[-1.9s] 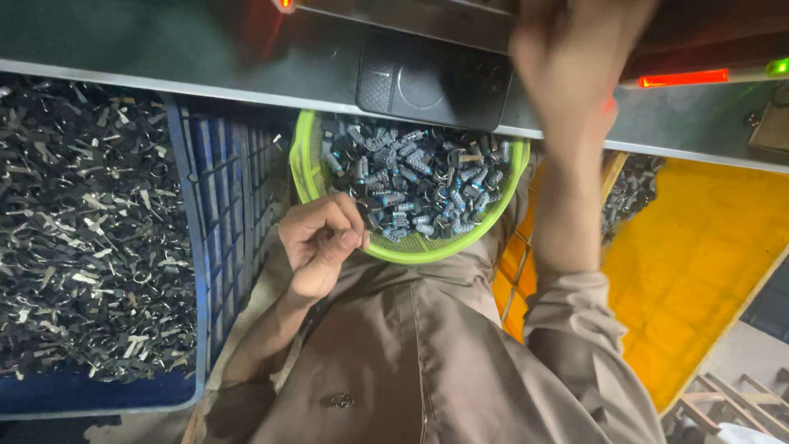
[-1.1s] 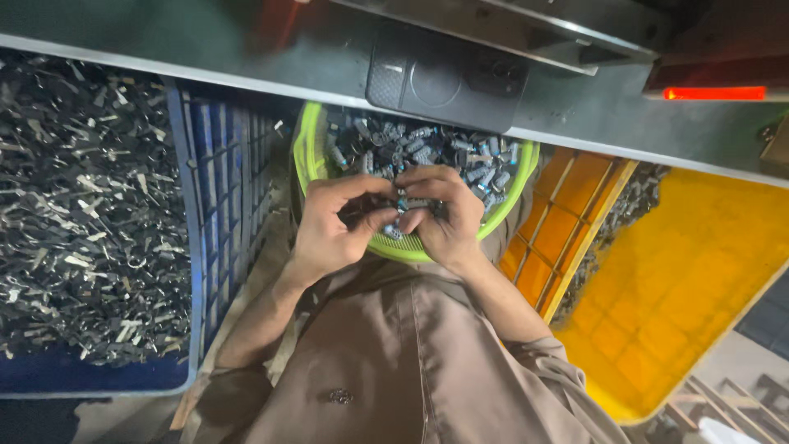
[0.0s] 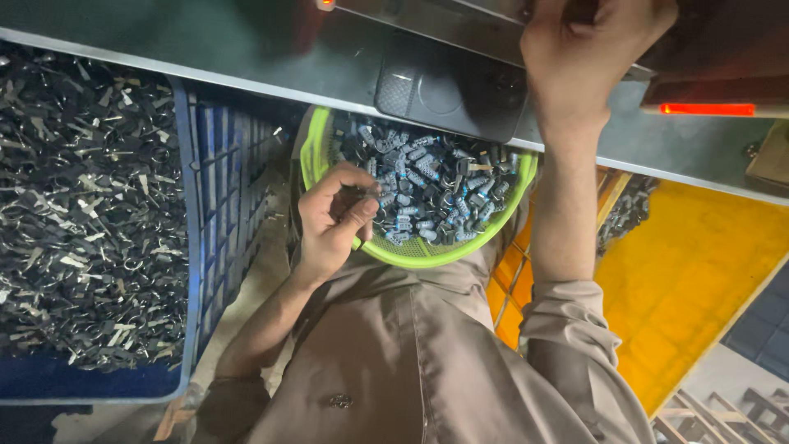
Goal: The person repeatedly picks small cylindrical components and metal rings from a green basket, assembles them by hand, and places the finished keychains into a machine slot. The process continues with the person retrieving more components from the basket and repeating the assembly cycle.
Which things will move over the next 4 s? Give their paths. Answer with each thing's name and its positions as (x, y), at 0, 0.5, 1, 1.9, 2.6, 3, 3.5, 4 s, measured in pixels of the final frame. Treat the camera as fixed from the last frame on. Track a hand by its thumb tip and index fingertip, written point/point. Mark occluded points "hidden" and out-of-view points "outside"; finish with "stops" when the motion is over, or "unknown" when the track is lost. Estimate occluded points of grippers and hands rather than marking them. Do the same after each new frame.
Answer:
grey-blue cylindrical component with black clip: hidden (395, 212) (411, 194) outside outside outside outside (439, 180)
thin black metal strip: (361, 234) (356, 223) (353, 220) (369, 231) stops
left hand: (374, 203)/(372, 190) (385, 217)/(374, 192) (389, 211)/(374, 200) outside outside outside outside (219, 59)/(205, 23)

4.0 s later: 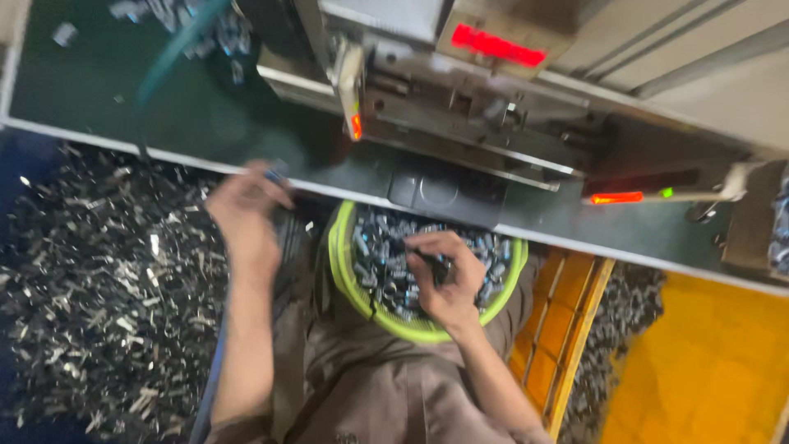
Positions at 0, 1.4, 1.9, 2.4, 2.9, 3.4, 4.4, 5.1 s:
grey-blue cylindrical component with black clip: (438, 265) (457, 281) (465, 292) (446, 294) (439, 293) (444, 292) (457, 295) hidden
small blue cylindrical component: (276, 174) (428, 201) (443, 171) (445, 181) (447, 191) (432, 193) (462, 270) (787, 278)
left hand: (283, 179)/(277, 158) (415, 196)/(430, 185) (434, 155)/(440, 154) (447, 166)/(435, 147) (441, 166)/(438, 174) (431, 167)/(423, 175) (473, 262)/(468, 258) (448, 269)/(445, 253)
right hand: (410, 254)/(426, 245) (438, 275)/(447, 262) (449, 283)/(449, 278) (425, 281)/(432, 277) (417, 280)/(424, 277) (423, 279)/(429, 276) (437, 278)/(449, 277) (466, 284)/(471, 276)

